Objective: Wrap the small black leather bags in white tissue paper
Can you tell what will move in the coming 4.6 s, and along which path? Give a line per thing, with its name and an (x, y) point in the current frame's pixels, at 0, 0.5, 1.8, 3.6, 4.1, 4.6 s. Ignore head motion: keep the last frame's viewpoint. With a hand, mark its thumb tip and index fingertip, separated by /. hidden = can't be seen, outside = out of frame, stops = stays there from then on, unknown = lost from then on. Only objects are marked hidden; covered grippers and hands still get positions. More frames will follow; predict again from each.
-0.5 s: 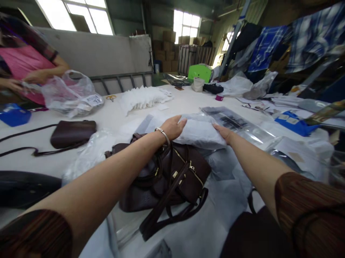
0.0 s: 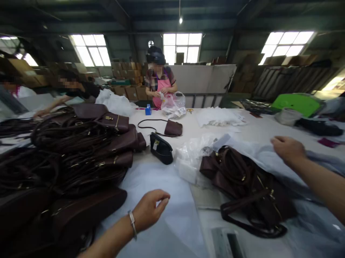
small black leather bag: (161, 148) (158, 151) outside (155, 155) (153, 150) (129, 254)
left hand: (171, 199)/(174, 200) outside/(145, 251) outside unknown
right hand: (269, 137)/(267, 139) (155, 145)/(159, 139) outside (159, 156)/(164, 149) (163, 151)/(167, 149) (156, 236)/(159, 229)

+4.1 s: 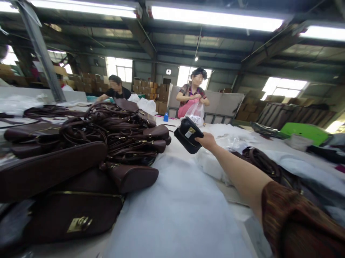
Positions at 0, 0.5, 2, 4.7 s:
small black leather bag: (189, 135) (190, 189) (185, 231) (182, 217)
right hand: (197, 138)/(199, 138) (206, 193)/(207, 189) outside/(204, 247) (226, 144)/(228, 144)

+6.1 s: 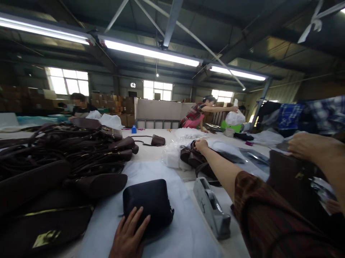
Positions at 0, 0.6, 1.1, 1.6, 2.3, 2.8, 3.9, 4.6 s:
small black leather bag: (147, 206) (147, 206) (147, 206) (147, 206) (147, 206) (147, 206) (146, 196) (148, 201)
small white padding sheet: hidden hidden (186, 144) (165, 248) outside outside (151, 243) (152, 237)
right hand: (194, 142)/(194, 143) (179, 140)/(180, 139) (186, 143)/(186, 140) (172, 234)/(167, 227) (175, 253)/(172, 253) (173, 239)/(156, 231) (165, 214)/(145, 198) (167, 222)/(147, 207)

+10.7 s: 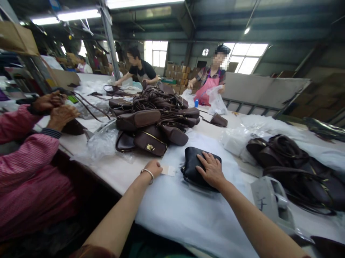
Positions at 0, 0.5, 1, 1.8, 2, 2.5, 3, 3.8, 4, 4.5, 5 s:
large white tissue sheet: (197, 197) (197, 197) (197, 197) (197, 197) (197, 197) (201, 173) (202, 172) (212, 153) (209, 153) (203, 159) (204, 162)
brown leather bag: (174, 135) (174, 135) (174, 133) (167, 127) stops
left hand: (160, 169)/(160, 168) (173, 154)/(173, 152) (181, 143)/(186, 140) (171, 137)/(175, 134) (181, 136)/(181, 135) (187, 133)/(186, 135) (188, 138)/(187, 139) (175, 147)/(172, 145) (172, 151)/(169, 150) (168, 153)/(167, 152) (189, 166)/(200, 150)
right hand: (198, 165)/(198, 155) (197, 165)/(197, 155) (197, 165)/(197, 153) (198, 165)/(198, 153) (198, 165)/(198, 153) (197, 166)/(197, 153) (196, 165)/(198, 153) (204, 162)/(204, 154) (207, 168)/(204, 161) (217, 174)/(215, 170) (213, 181)/(207, 182)

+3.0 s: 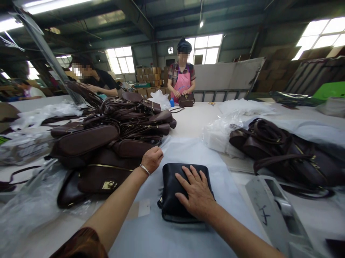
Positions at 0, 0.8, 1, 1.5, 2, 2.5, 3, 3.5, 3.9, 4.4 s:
large white tissue sheet: (186, 204) (190, 171) (188, 171) (185, 178) (188, 179) (184, 189) (184, 189) (181, 194) (181, 194) (191, 175)
left hand: (163, 155)/(162, 157) (140, 182)/(138, 178) (138, 190)/(136, 185) (135, 191)/(136, 188) (161, 212)/(170, 182) (155, 214)/(155, 216) (152, 229)/(154, 229) (155, 232)/(155, 234) (155, 237)/(157, 239) (199, 179)/(189, 164)
right hand: (178, 194)/(176, 175) (186, 188)/(183, 175) (189, 200)/(185, 188) (205, 200)/(202, 194) (201, 220)/(195, 220) (210, 225)/(205, 226) (215, 228)/(209, 228) (203, 221)/(203, 216) (174, 204)/(174, 182) (177, 200)/(177, 185)

